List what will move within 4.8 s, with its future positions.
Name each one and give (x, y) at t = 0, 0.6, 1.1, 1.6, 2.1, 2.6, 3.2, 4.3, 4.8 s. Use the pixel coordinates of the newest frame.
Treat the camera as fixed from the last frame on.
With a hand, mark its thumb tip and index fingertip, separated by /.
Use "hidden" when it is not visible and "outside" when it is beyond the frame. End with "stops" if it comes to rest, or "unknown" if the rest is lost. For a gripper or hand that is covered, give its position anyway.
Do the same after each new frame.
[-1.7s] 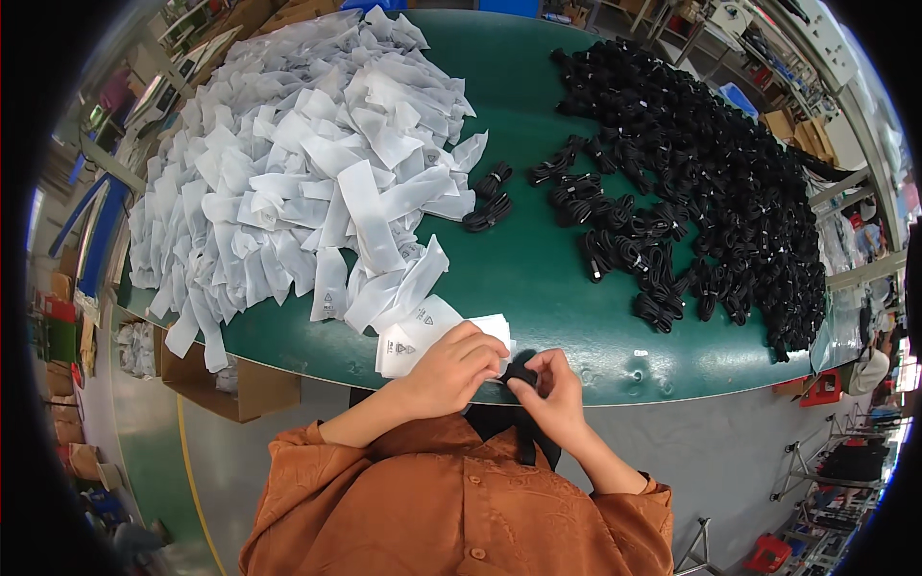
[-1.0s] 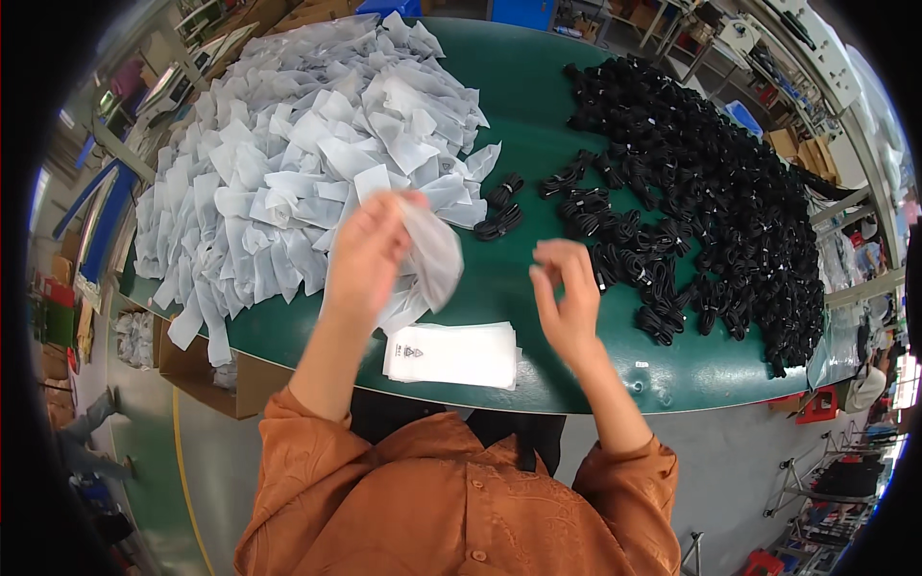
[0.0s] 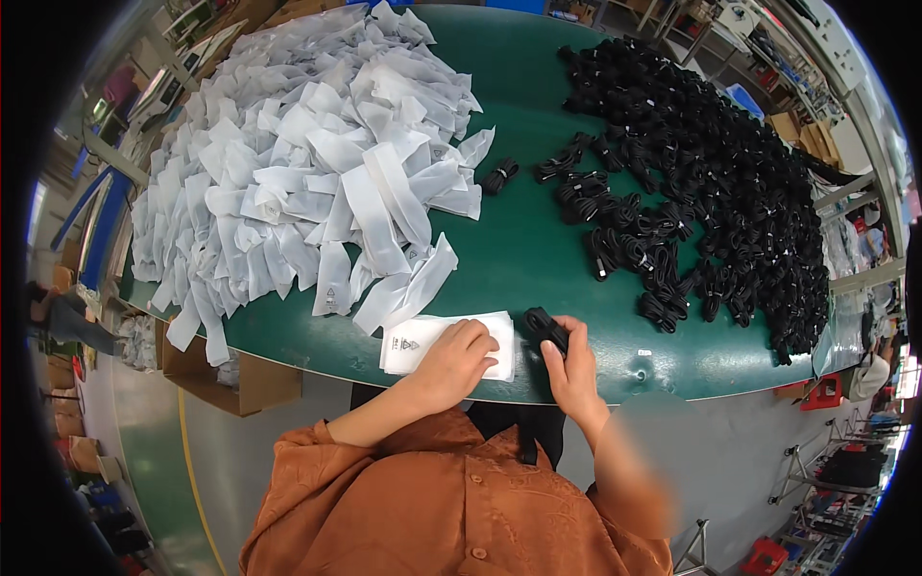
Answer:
coiled black cable: (546, 330) (521, 365) (512, 363) (500, 335) hidden hidden hidden hidden hidden
translucent white bag: (441, 344) (442, 348) (439, 350) (444, 336) (387, 217) stops
coiled black cable: (498, 177) (498, 177) (498, 177) (498, 177) (504, 173) (542, 326) (527, 374) (494, 336) hidden
translucent white bag: hidden hidden hidden hidden (452, 347) (442, 346) (444, 348) (458, 335) (459, 207)
left hand: (492, 354)/(490, 350) (489, 352)/(486, 348) (491, 352)/(485, 347) (485, 322)/(480, 321) (472, 324)/(473, 305) (498, 358)/(497, 353) (496, 361)/(495, 356) (501, 321)/(493, 322) (491, 352)/(493, 332)
right hand: (541, 344)/(557, 321) (522, 379)/(528, 355) (516, 378)/(521, 370) (506, 355)/(524, 329) (492, 191)/(499, 179) (543, 339)/(558, 317) (522, 386)/(534, 367) (509, 360)/(509, 332) (591, 274)/(604, 265)

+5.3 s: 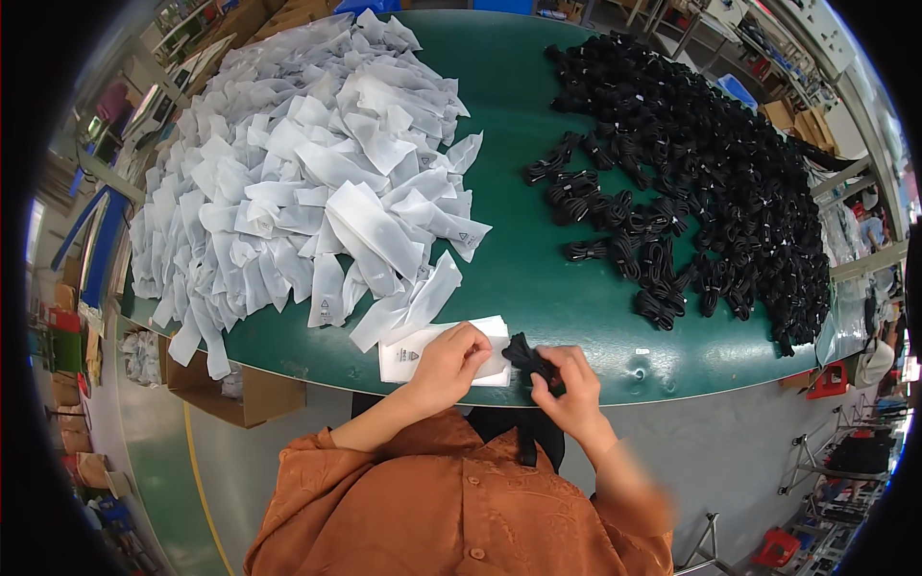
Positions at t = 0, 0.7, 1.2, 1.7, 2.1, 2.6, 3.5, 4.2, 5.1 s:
coiled black cable: (530, 361) (525, 377) (522, 378) (512, 341) hidden hidden hidden hidden hidden
translucent white bag: (439, 354) (439, 358) (440, 354) (460, 343) (427, 229) (397, 207) stops
coiled black cable: (625, 259) (625, 259) (625, 259) (625, 259) (625, 259) (612, 312) (523, 382) stops
left hand: (485, 356)/(483, 351) (493, 377)/(490, 372) (499, 384)/(499, 382) (498, 333)/(494, 335) (379, 199)/(382, 193) (498, 373)/(497, 364) (493, 371)/(493, 366) (488, 369)/(486, 364) (499, 376)/(495, 371)
right hand: (537, 375)/(543, 351) (535, 363)/(524, 371) (520, 371)/(519, 374) (515, 371)/(530, 339) (591, 286)/(595, 270) (603, 322)/(608, 307) (519, 392)/(516, 364) (514, 384)/(519, 359) (513, 392)/(519, 383)

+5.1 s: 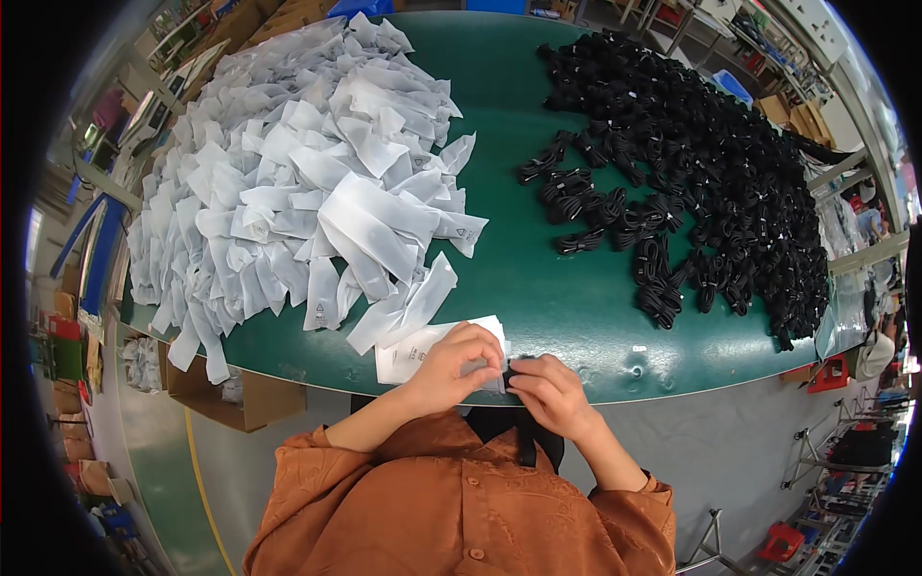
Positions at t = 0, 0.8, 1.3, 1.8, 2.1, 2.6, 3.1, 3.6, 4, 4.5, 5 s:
translucent white bag: (436, 357) (411, 233) (411, 233) (411, 233) (411, 233) (411, 233) hidden hidden hidden hidden hidden
coiled black cable: (579, 243) (585, 241) (541, 330) (518, 375) (519, 376) (511, 356) hidden hidden hidden hidden hidden
translucent white bag: hidden (450, 351) (437, 352) (436, 356) (435, 357) (447, 354) (416, 242) hidden hidden hidden hidden
heap of white bagged cables: (295, 186) (295, 186) (295, 186) (295, 186) (295, 186) (295, 186) (295, 186) (281, 169) (274, 168) (283, 181) (294, 172)
left hand: (495, 376)/(490, 370) (438, 307)/(438, 285) (490, 363)/(486, 358) (487, 361)/(484, 356) (494, 368)/(491, 365) (491, 338)/(484, 338) (367, 223)/(362, 204) (372, 286)/(392, 229) (369, 240)/(388, 183) (224, 327)/(192, 324) (236, 274)/(210, 271)
right hand: (509, 391)/(514, 382) (577, 247)/(578, 238) (538, 340)/(554, 323) (526, 384)/(528, 363) (511, 386)/(524, 368) (515, 372)/(523, 358) (490, 321)/(498, 266) (403, 268)/(395, 210) (396, 211)/(399, 161) (480, 193)/(483, 154) (532, 196)/(542, 173)

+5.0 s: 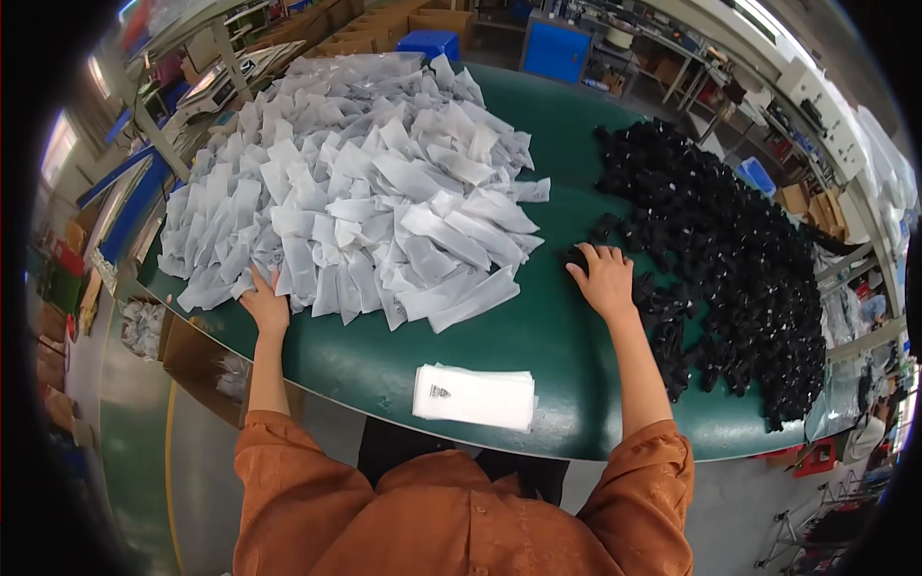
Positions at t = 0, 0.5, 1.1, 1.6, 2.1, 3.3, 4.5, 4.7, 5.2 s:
heap of white bagged cables: (353, 194) (377, 205) stops
coiled black cable: hidden (574, 346) (554, 399) (533, 419) (533, 407) hidden hidden hidden hidden
translucent white bag: (473, 396) (473, 396) (468, 392) (473, 376) (483, 389) (465, 297) stops
coiled black cable: hidden hidden (595, 324) (595, 324) (595, 324) (555, 406) (534, 428) (534, 434) hidden
translucent white bag: hidden hidden hidden hidden hidden (462, 391) (468, 379) (462, 403) (507, 385)
left hand: (276, 275)/(250, 264) (380, 346)/(379, 333) (512, 402)/(510, 396) (511, 410)/(512, 407) (516, 397)/(509, 392) (515, 408)/(511, 404) (514, 421)/(516, 418) (513, 415)/(511, 411) (501, 354)/(499, 355)
right hand: (572, 268)/(584, 248) (577, 374)/(574, 356) (551, 409)/(565, 396) (536, 421)/(542, 414) (523, 414)/(544, 394) (558, 417)/(570, 401) (541, 426)/(537, 416) (527, 443)/(526, 426) (558, 397)/(572, 390)

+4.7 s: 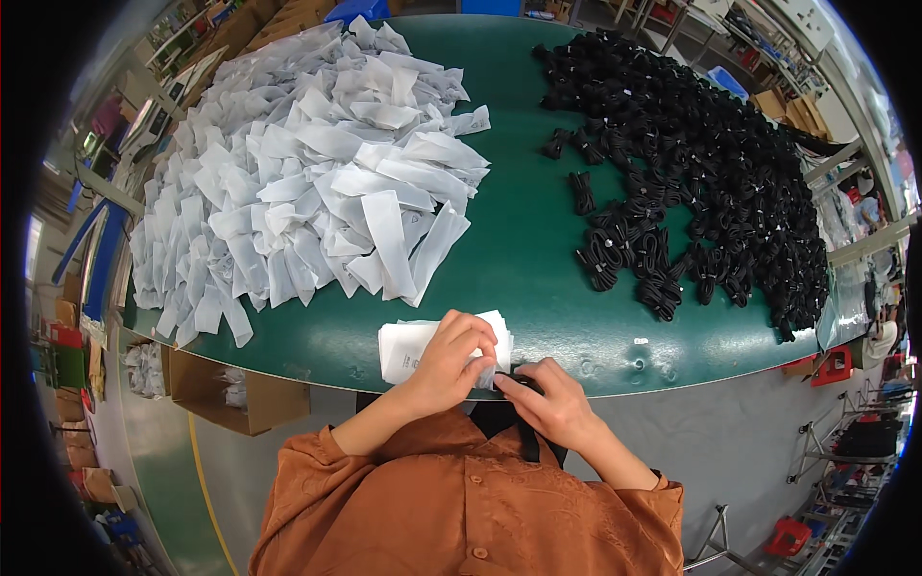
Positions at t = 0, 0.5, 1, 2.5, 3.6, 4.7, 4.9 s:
translucent white bag: (438, 360) (476, 332) (396, 211) stops
coiled black cable: (595, 265) (595, 265) (564, 291) (523, 369) (502, 328) hidden hidden
translucent white bag: hidden hidden (437, 348) (440, 338) (488, 357) (455, 209) (455, 209)
coiled black cable: hidden hidden (604, 249) (604, 249) (604, 249) (596, 256) (546, 310)
left hand: (492, 363)/(488, 360) (457, 300)/(456, 301) (493, 360)/(494, 341) (494, 373)/(494, 370) (496, 304)/(512, 309) (495, 361)/(492, 346) (486, 350)/(482, 347)
right hand: (514, 391)/(508, 374) (534, 336)/(547, 326) (570, 309)/(577, 296) (522, 365)/(522, 367) (510, 351)/(513, 331) (597, 270)/(609, 256) (556, 319)/(562, 308)

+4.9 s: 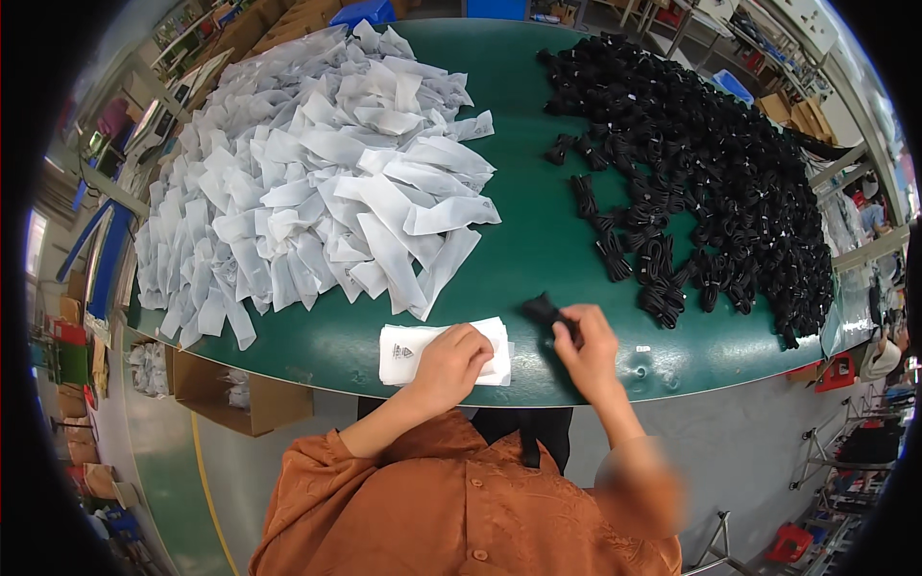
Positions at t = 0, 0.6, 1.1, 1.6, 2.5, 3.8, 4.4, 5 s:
coiled black cable: (549, 317) (522, 375) (519, 372) (503, 365) hidden hidden hidden hidden
translucent white bag: (439, 354) (439, 348) (456, 332) (448, 356) (409, 220) (396, 274) stops
coiled black cable: (614, 258) (614, 258) (614, 258) (614, 258) (616, 256) (526, 384) (559, 368) (529, 371)
left hand: (488, 356)/(484, 353) (492, 367)/(489, 362) (498, 366)/(490, 360) (488, 348)/(478, 346) (372, 201)/(371, 179) (490, 374)/(488, 370) (479, 353)/(477, 350) (484, 350)/(482, 347)
right hand: (558, 326)/(565, 314) (525, 371)/(526, 362) (524, 370)/(525, 371) (513, 378)/(520, 366) (623, 256)/(632, 247) (517, 392)/(521, 371) (553, 375)/(562, 354) (532, 380)/(538, 359)

